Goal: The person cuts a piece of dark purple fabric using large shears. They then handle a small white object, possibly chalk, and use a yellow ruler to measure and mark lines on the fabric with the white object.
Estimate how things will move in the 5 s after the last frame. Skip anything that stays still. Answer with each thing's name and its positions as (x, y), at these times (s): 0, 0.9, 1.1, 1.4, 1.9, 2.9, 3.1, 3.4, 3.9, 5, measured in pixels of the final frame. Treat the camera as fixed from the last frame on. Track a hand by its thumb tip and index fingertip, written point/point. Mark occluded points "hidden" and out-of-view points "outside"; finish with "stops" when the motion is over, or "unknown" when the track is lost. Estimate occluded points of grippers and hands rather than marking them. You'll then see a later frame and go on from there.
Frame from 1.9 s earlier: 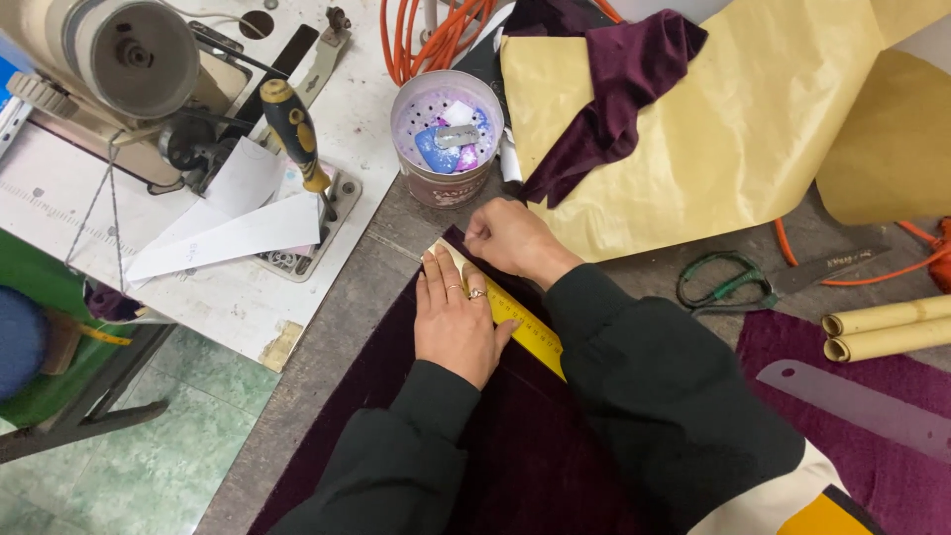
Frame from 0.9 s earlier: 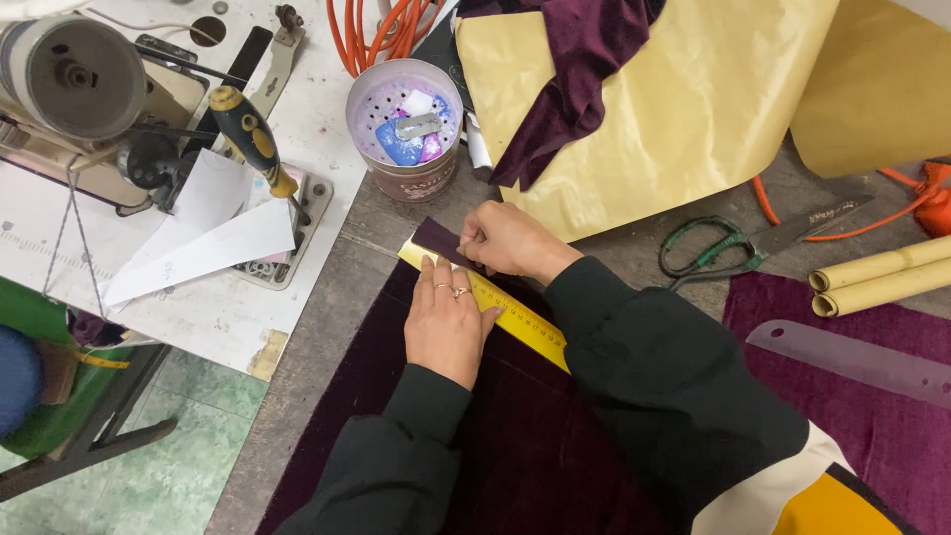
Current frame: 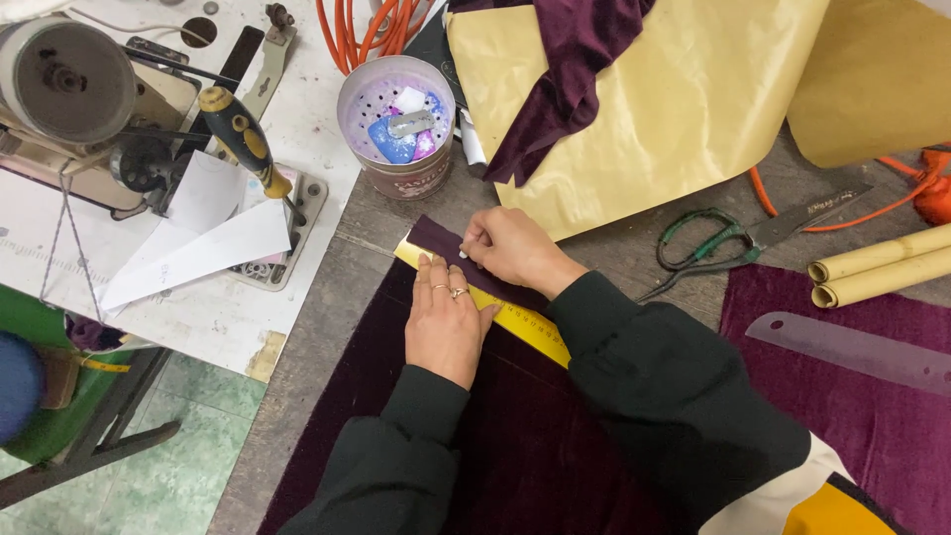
yellow ruler: (541, 334) (542, 337) (548, 339) (552, 342) (552, 342) (556, 345) (558, 345) (559, 348) (555, 354) (549, 347)
small white chalk: (464, 254) (475, 267) (491, 277) (500, 282) (489, 275) (526, 300) (535, 300) (547, 312) (539, 329) hidden
left hand: (498, 308)/(454, 267) (511, 324)/(452, 269) (511, 324)/(452, 269) (511, 325)/(452, 271) (510, 324)/(467, 274) (511, 323)/(464, 285) (512, 323)/(464, 285) (510, 322)/(464, 285) (505, 320)/(500, 295) (512, 316)/(500, 305)
right hand: (466, 246)/(471, 249) (483, 267)/(483, 267) (497, 276)/(498, 275) (509, 284)/(509, 283) (499, 276)/(497, 275) (529, 299)/(530, 297) (540, 297)/(542, 296) (556, 313)/(555, 311) (548, 327)/(547, 326) (542, 305)/(542, 305)

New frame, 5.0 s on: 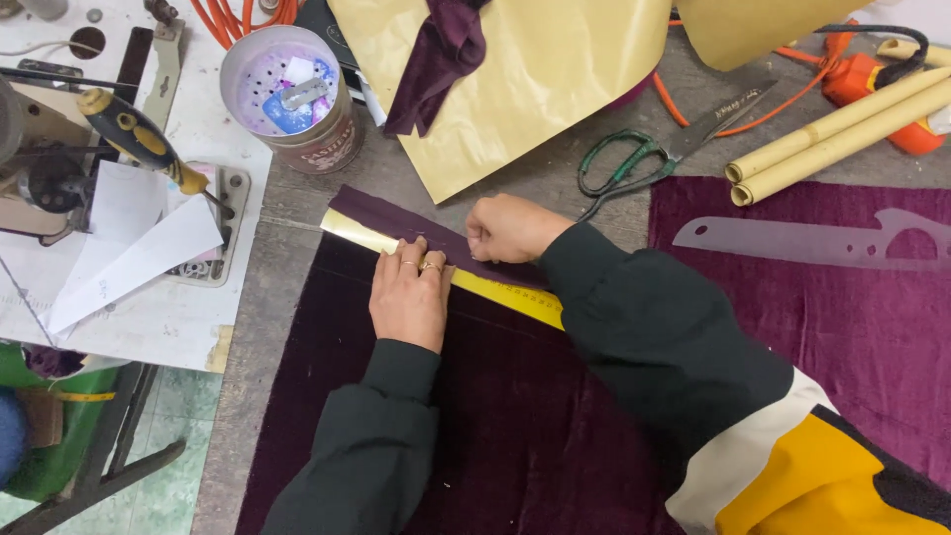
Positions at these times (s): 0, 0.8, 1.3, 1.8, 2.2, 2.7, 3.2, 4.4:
yellow ruler: (493, 291) (517, 297) (521, 299) (516, 301) stops
small white chalk: hidden hidden (551, 271) (518, 275) (513, 277) hidden hidden (690, 319)
left hand: (454, 269)/(439, 260) (465, 280)/(440, 260) (477, 287)/(440, 259) (511, 309)/(439, 255) (510, 308)/(439, 255) (513, 308)/(439, 255) (517, 306)/(442, 254) (509, 308)/(436, 257)
right hand: (479, 253)/(480, 253) (606, 323)/(602, 322) (557, 271)/(560, 270) (523, 271)/(524, 270) (514, 271)/(516, 269) (560, 287)/(560, 286) (579, 296)/(578, 296) (705, 318)/(701, 317)

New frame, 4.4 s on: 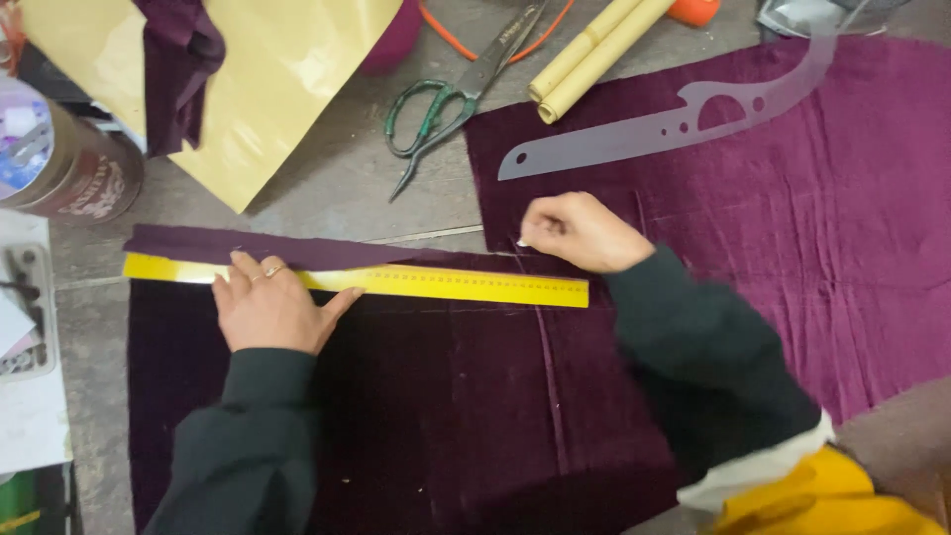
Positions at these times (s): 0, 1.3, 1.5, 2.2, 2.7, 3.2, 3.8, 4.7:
small white chalk: (522, 244) (507, 244) (503, 243) (504, 250) (503, 250) (494, 246) stops
left hand: (359, 289)/(264, 263) (509, 320)/(503, 296) (506, 325)/(502, 297) stops
right hand: (533, 238)/(532, 238) (511, 242)/(514, 244) (510, 243)/(509, 243) (509, 250)/(510, 252) (509, 250)/(510, 251) (499, 248)/(499, 248) stops

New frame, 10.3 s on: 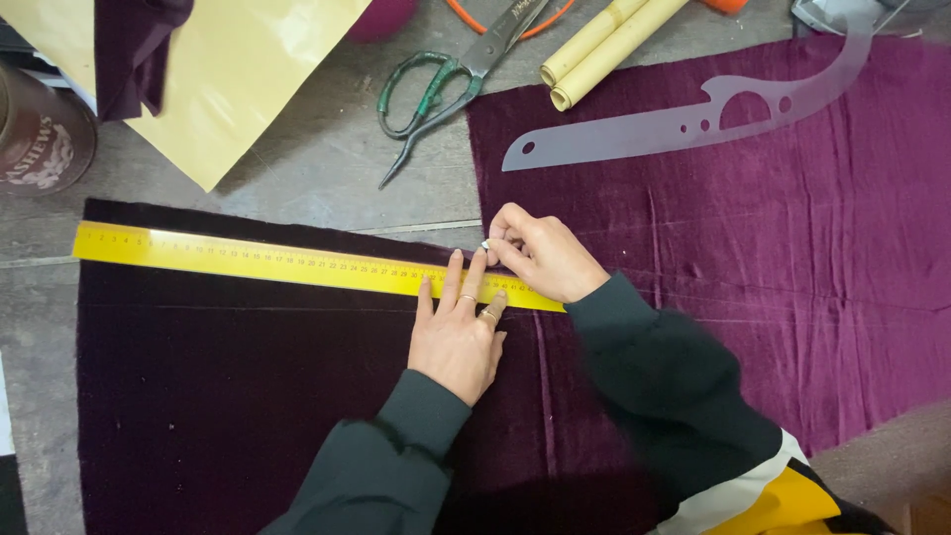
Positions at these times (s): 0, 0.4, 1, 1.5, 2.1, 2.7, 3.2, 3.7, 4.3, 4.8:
yellow ruler: (336, 270) (336, 269) (338, 271) (337, 271) (334, 269) (336, 267) (336, 269) (327, 268) (370, 269) (335, 270)
small white chalk: (486, 244) (490, 246) (495, 256) (471, 263) (462, 264) (464, 265) hidden hidden (603, 291) (605, 298)
left hand: (499, 338)/(503, 302) (499, 337)/(501, 299) (501, 342)/(501, 296) (499, 342)/(501, 295) (493, 343)/(508, 297) (509, 330)/(522, 296) (514, 328)/(531, 293) (515, 322)/(534, 293) (91, 258)/(70, 252) unknown
right hand: (493, 246)/(492, 243) (495, 246)/(495, 245) (500, 258)/(501, 257) (478, 260)/(483, 257) (470, 260)/(474, 258) (467, 260)/(474, 259) (529, 266)/(536, 268) (575, 276)/(578, 276) (611, 293)/(607, 293) (615, 306)/(613, 306)

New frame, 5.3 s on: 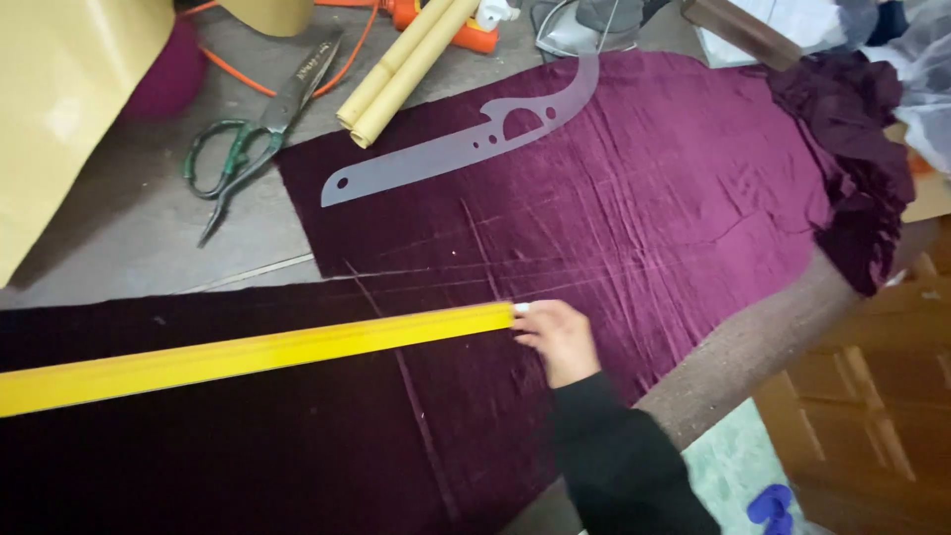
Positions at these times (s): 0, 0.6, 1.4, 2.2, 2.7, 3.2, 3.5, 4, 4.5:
yellow ruler: (260, 354) (516, 292) (563, 289) (554, 289) (529, 292) (536, 287) (555, 282) (517, 290) (498, 291)
small white chalk: (522, 308) (696, 269) (701, 269) (699, 267) (706, 261) (706, 249) (578, 230) (421, 261) (415, 266)
right hand: (526, 310)/(524, 305) (700, 266)/(691, 267) (705, 269)/(704, 272) (705, 270)/(703, 269) (712, 261)/(708, 264) (707, 253)/(707, 253) (582, 231)/(583, 226) (429, 262)/(420, 259) (417, 263)/(417, 264)

